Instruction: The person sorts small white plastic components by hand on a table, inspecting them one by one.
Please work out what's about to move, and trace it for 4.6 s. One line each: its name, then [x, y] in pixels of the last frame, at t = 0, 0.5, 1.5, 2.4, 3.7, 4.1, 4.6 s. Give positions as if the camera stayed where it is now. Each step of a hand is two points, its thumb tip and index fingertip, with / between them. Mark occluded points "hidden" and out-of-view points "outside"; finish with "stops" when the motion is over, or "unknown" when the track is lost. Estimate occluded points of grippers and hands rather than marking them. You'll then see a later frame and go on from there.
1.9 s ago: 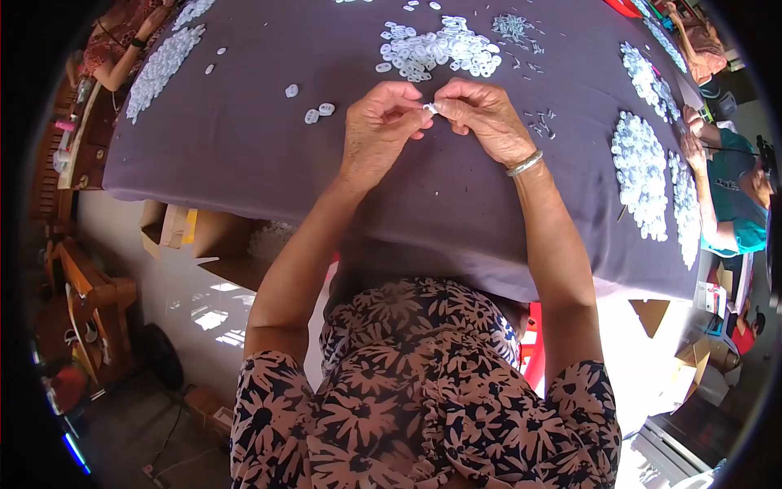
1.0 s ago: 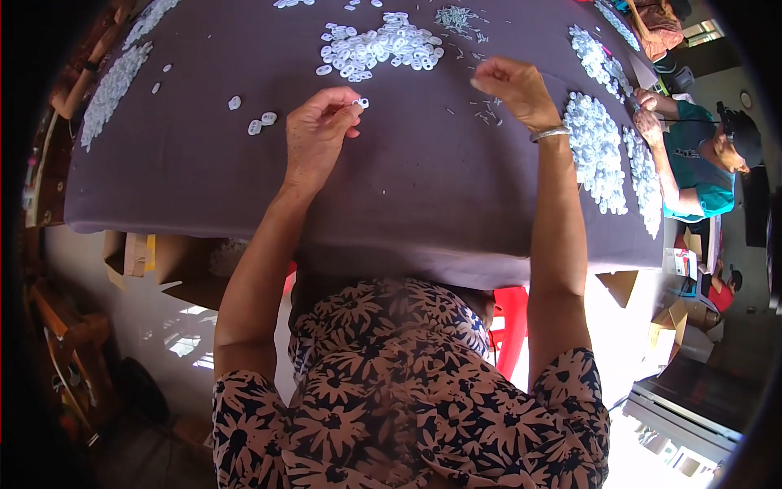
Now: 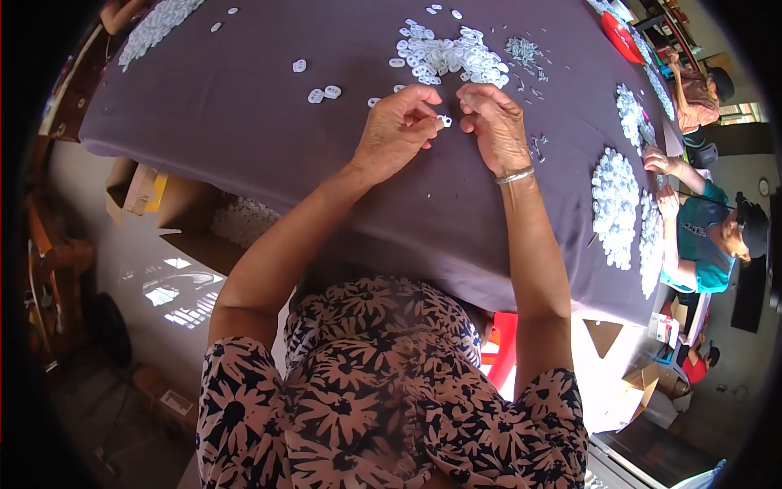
left hand: [440, 123]/[441, 104] [440, 122]/[441, 104] [439, 122]/[440, 100] [439, 124]/[427, 94] [436, 117]/[426, 93] [435, 118]/[426, 93] [432, 116]/[420, 91]
right hand: [470, 95]/[467, 94] [463, 103]/[457, 97] [452, 108]/[445, 109] [441, 113]/[441, 117] [445, 104]/[439, 111] [445, 109]/[441, 111] [441, 109]/[437, 111]

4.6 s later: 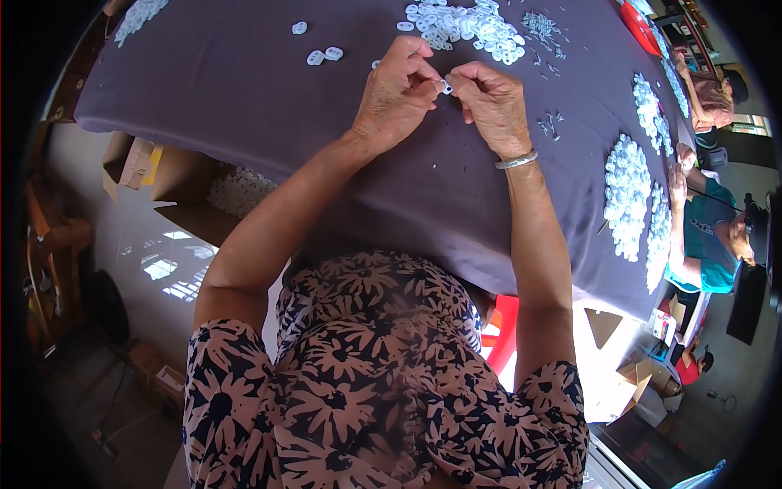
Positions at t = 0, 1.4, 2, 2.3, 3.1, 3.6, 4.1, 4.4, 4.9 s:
right hand: [452, 77]/[448, 79] [451, 73]/[447, 79] [451, 71]/[448, 81] [461, 67]/[454, 80] [451, 71]/[450, 77] [461, 61]/[452, 77] [473, 56]/[453, 76] [453, 68]/[447, 74] [468, 72]/[467, 73]

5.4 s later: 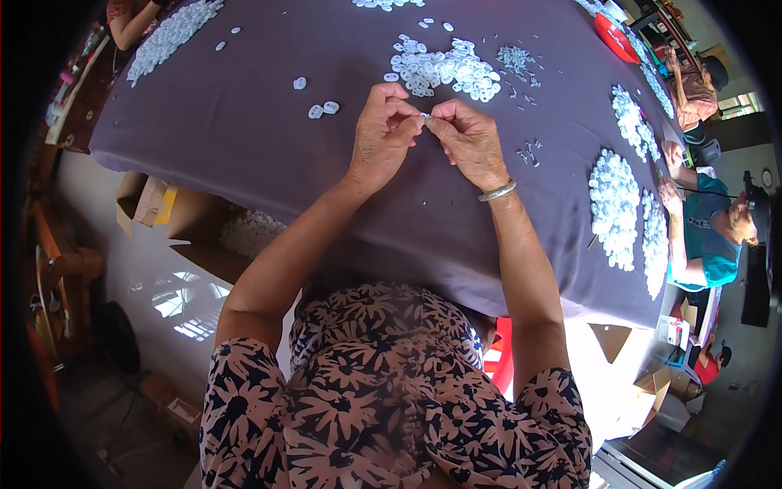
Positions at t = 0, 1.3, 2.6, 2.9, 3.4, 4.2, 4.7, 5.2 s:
white plastic insert with hole: [424, 117] [421, 116] [431, 133] stops
left hand: [420, 118]/[407, 98] [414, 115]/[410, 99] [426, 131]/[422, 112] [427, 133]/[425, 113] [426, 136]/[429, 115] [425, 135]/[422, 110] [424, 135]/[414, 113] [427, 132]/[415, 115]
right hand: [431, 120]/[430, 121] [454, 113]/[452, 113] [450, 127]/[445, 126] [449, 128]/[440, 124] [445, 132]/[435, 118] [439, 132]/[435, 120] [436, 130]/[433, 120] [439, 126]/[435, 118]

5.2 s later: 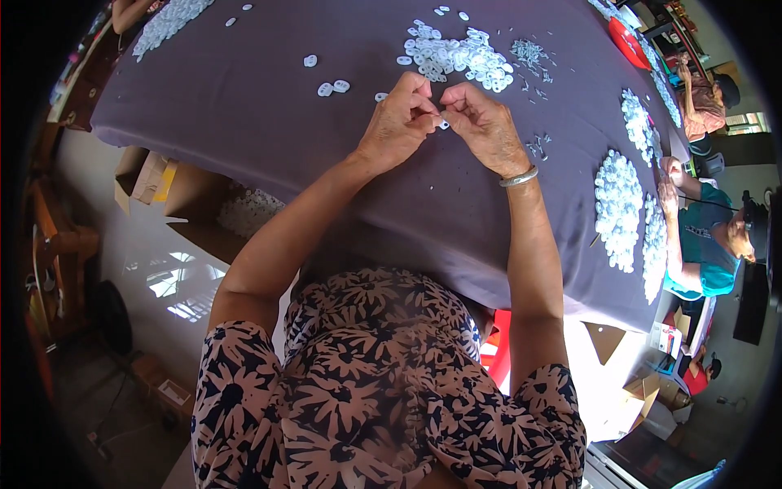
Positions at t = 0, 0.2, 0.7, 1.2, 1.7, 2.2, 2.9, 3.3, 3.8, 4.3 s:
white plastic insert with hole: [444, 123] [444, 123] [444, 121] [381, 61] [382, 63] [433, 95] [379, 47] [397, 54] [415, 68] [461, 123]
white oval plastic shell: [406, 86] [406, 86] [406, 86] [406, 86] [406, 86] [406, 86] [406, 86] [416, 84] [428, 82] [466, 109]
left hand: [437, 117]/[426, 100] [438, 118]/[429, 99] [438, 116]/[429, 98] [377, 61]/[356, 49] [374, 62]/[353, 53] [426, 93]/[405, 78] [372, 49]/[352, 40] [389, 51]/[368, 43] [408, 65]/[388, 55] [456, 120]/[443, 100]
right hand: [449, 112]/[446, 103] [456, 104]/[447, 100] [460, 100]/[448, 101] [472, 92]/[471, 85] [430, 80]/[430, 71] [491, 109]/[489, 104] [450, 95]/[448, 90] [416, 81]/[412, 74] [442, 81]/[432, 74] [479, 106]/[474, 100]

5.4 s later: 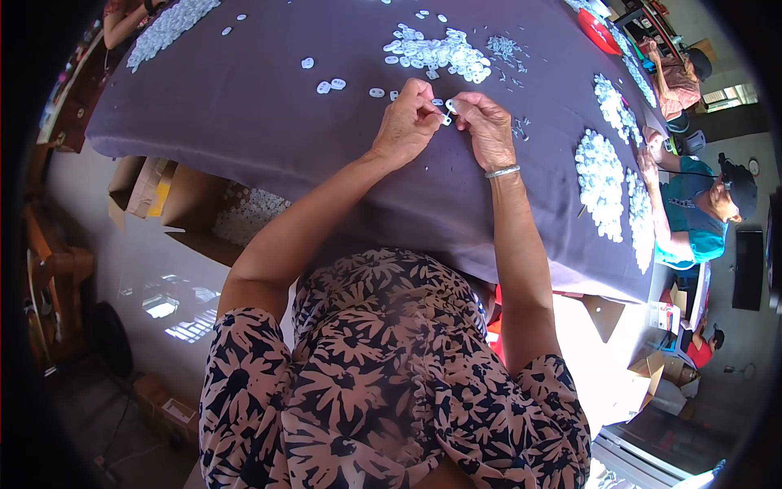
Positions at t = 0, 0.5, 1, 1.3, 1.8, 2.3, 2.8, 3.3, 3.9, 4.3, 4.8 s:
white plastic insert with hole: [446, 120] [445, 117] [441, 114] [444, 107] [443, 109] [437, 115] [430, 124] [433, 126] [417, 94] [345, 62] [311, 61]
white oval plastic shell: [451, 106] [444, 109] [442, 109] [446, 106] [445, 109] [438, 115] [430, 124] [432, 126] [417, 94] [345, 62] [311, 61]
left hand: [440, 116]/[430, 98] [440, 115]/[427, 96] [434, 110]/[418, 95] [434, 108]/[422, 93] [432, 106]/[430, 99] [435, 109]/[429, 94] [429, 116]/[425, 102] [429, 116]/[426, 107] [416, 91]/[413, 86] [341, 57]/[342, 53] [307, 46]/[309, 42]
right hand: [456, 105]/[454, 101] [449, 108]/[447, 105] [444, 111]/[443, 106] [437, 119]/[441, 105] [435, 119]/[440, 106] [428, 124]/[436, 107] [420, 131]/[436, 124] [426, 129]/[437, 127] [459, 98]/[457, 104] [506, 88]/[478, 116] [505, 88]/[488, 121]

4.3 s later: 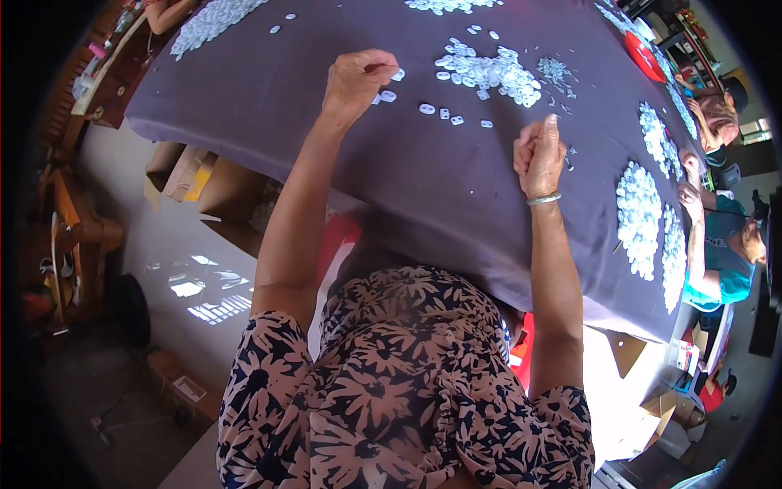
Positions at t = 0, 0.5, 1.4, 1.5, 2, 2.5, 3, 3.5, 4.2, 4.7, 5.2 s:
white plastic insert with hole: [397, 75] [362, 70] stops
white oval plastic shell: [397, 75] [362, 70] stops
small white plastic piece: [457, 120] [457, 120] [477, 113] [480, 115] [489, 134] [488, 130] [489, 132] [488, 131] stops
left hand: [393, 69]/[394, 64] [359, 54]/[361, 49] [474, 115]/[474, 111] [479, 118]/[479, 113] [486, 135]/[489, 125] [484, 132]/[487, 124] [486, 132]/[491, 124] [488, 139]/[490, 126] [480, 129]/[481, 106] [477, 128]/[481, 106] [475, 125]/[478, 107]
right hand: [556, 116]/[527, 142] [555, 116]/[536, 148] [519, 113]/[508, 125] [514, 116]/[502, 127] [499, 125]/[491, 133] [496, 131]/[490, 131] [499, 127]/[492, 126] [495, 132]/[486, 131] [497, 127]/[490, 128] [491, 129]/[486, 129] [497, 124]/[492, 127]

